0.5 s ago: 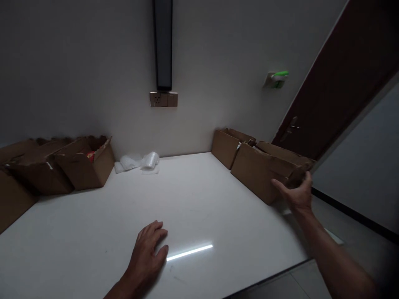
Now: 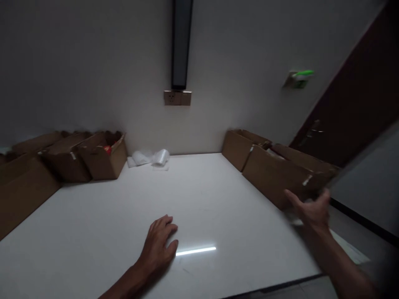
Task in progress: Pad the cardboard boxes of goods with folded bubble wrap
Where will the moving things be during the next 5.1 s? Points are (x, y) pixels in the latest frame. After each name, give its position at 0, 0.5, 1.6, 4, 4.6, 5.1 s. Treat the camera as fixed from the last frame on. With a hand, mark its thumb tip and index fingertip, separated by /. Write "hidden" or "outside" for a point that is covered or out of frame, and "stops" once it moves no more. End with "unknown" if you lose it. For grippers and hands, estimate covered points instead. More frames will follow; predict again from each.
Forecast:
cardboard box with red snack packets: (104, 156) (104, 156) (106, 157) (132, 186) (135, 186) (141, 186)
bubble wrap strip: (141, 157) (141, 157) (141, 157) hidden (189, 184) (189, 184)
left hand: (172, 241)/(178, 231) (175, 248)/(180, 234) (99, 158)/(103, 159) (92, 195)/(98, 188) (104, 195)/(111, 191) (119, 202)/(118, 195)

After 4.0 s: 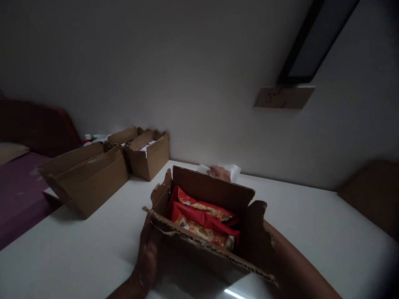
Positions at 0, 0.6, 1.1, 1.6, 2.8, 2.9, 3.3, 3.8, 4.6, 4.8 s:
cardboard box with red snack packets: (209, 228) (220, 239) (227, 239) (239, 233) (240, 244) stops
bubble wrap strip: hidden (313, 266) (313, 266) (322, 259) outside outside outside outside outside outside
left hand: (158, 219)/(161, 205) (172, 226)/(176, 218) (187, 243)/(182, 225) (195, 248)/(188, 223) (186, 245)/(176, 218) (179, 247)/(168, 220) outside outside outside outside

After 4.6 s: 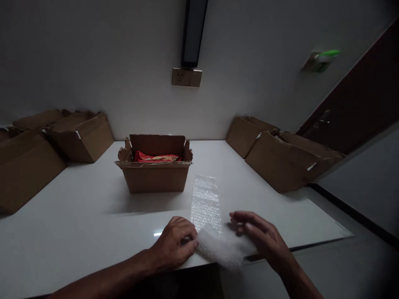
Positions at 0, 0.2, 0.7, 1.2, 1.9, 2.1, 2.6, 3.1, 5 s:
bubble wrap strip: (208, 223) (210, 218) (205, 212) (202, 209) (200, 212) (199, 227) (198, 230) (194, 220) (197, 156)
left hand: (195, 243)/(196, 246) (193, 228)/(194, 235) (184, 223)/(185, 229) (185, 232)/(194, 231) (184, 237)/(192, 228) (183, 240)/(190, 231) (185, 249)/(194, 236) (182, 224)/(180, 208) (134, 179)/(141, 176)
right hand: (243, 220)/(234, 213) (244, 246)/(238, 232) (211, 254)/(208, 234) (212, 234)/(204, 232) (209, 238)/(201, 230) (213, 250)/(206, 238) (210, 250)/(204, 238) (205, 237)/(200, 226) (202, 157)/(205, 150)

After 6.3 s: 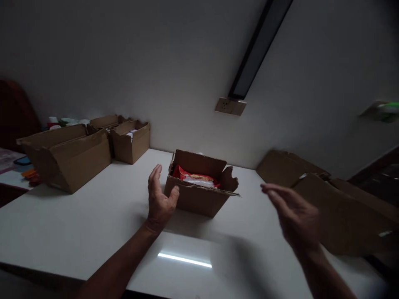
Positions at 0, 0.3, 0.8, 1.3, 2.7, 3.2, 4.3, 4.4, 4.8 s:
cardboard box with red snack packets: (200, 185) (194, 184) (264, 234) (258, 217) (272, 173) (274, 172) (271, 171) stops
bubble wrap strip: (198, 182) (197, 179) (259, 231) hidden hidden hidden hidden hidden hidden
left hand: (175, 186)/(162, 166) (181, 188)/(175, 179) (230, 226)/(224, 209) (222, 211)/(216, 200) (220, 222)/(226, 221) (219, 222)/(226, 221) (221, 217)/(224, 214) (209, 204)/(214, 201) (143, 137)/(140, 127)
right hand: (258, 188)/(255, 185) (219, 207)/(219, 190) (291, 286)/(308, 260) (277, 239)/(299, 218) (240, 175)/(244, 169) (239, 169)/(248, 162) (206, 182)/(208, 176) (206, 184)/(207, 179) (206, 183)/(206, 180)

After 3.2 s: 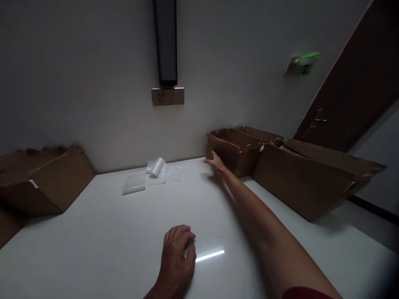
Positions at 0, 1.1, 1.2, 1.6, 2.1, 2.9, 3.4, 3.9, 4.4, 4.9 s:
cardboard box with white and purple packs: (49, 181) (49, 181) (49, 181) (48, 173) (62, 208) (98, 292) (145, 210) (147, 208) (138, 210) (123, 225)
bubble wrap strip: (156, 168) (156, 168) (156, 168) (156, 168) (156, 168) (156, 168) (156, 168) (168, 186) (200, 237) (198, 288)
left hand: (187, 247)/(195, 241) (190, 236)/(193, 229) (172, 225)/(177, 218) (46, 172)/(37, 159) outside/(0, 235) outside (107, 259)/(101, 240) (108, 258)/(105, 238) (105, 260)/(101, 232) outside
right hand: (203, 160)/(209, 150) (170, 192)/(173, 182) (171, 194)/(173, 185) (170, 193)/(172, 188) (172, 192)/(172, 188) (153, 281)/(140, 262) unknown

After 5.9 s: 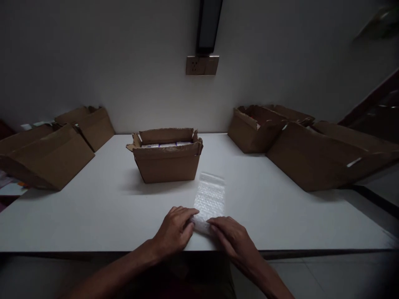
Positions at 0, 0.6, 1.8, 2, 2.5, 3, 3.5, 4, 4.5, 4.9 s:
cardboard box with white and purple packs: (166, 156) (166, 156) (166, 156) (166, 156) (166, 156) (169, 155) (167, 179) (165, 178) (169, 168) (170, 145)
bubble wrap strip: (209, 204) (213, 208) (201, 212) (196, 220) (198, 225) (204, 215) (217, 211) (210, 232) (195, 205) (197, 184)
left hand: (191, 224)/(199, 213) (197, 232)/(207, 219) (190, 213)/(180, 192) (193, 214)/(182, 193) (194, 220)/(189, 198) (155, 153)/(162, 147) (143, 189)/(153, 189) (158, 242)/(171, 238) (166, 203)/(173, 197) (171, 178)/(172, 171)
right hand: (215, 225)/(206, 222) (219, 233)/(209, 225) (210, 221)/(206, 211) (208, 225)/(203, 218) (203, 228)/(201, 214) (209, 220)/(207, 215) (221, 217)/(218, 210) (215, 236)/(210, 227) (199, 203)/(195, 201) (198, 185)/(198, 184)

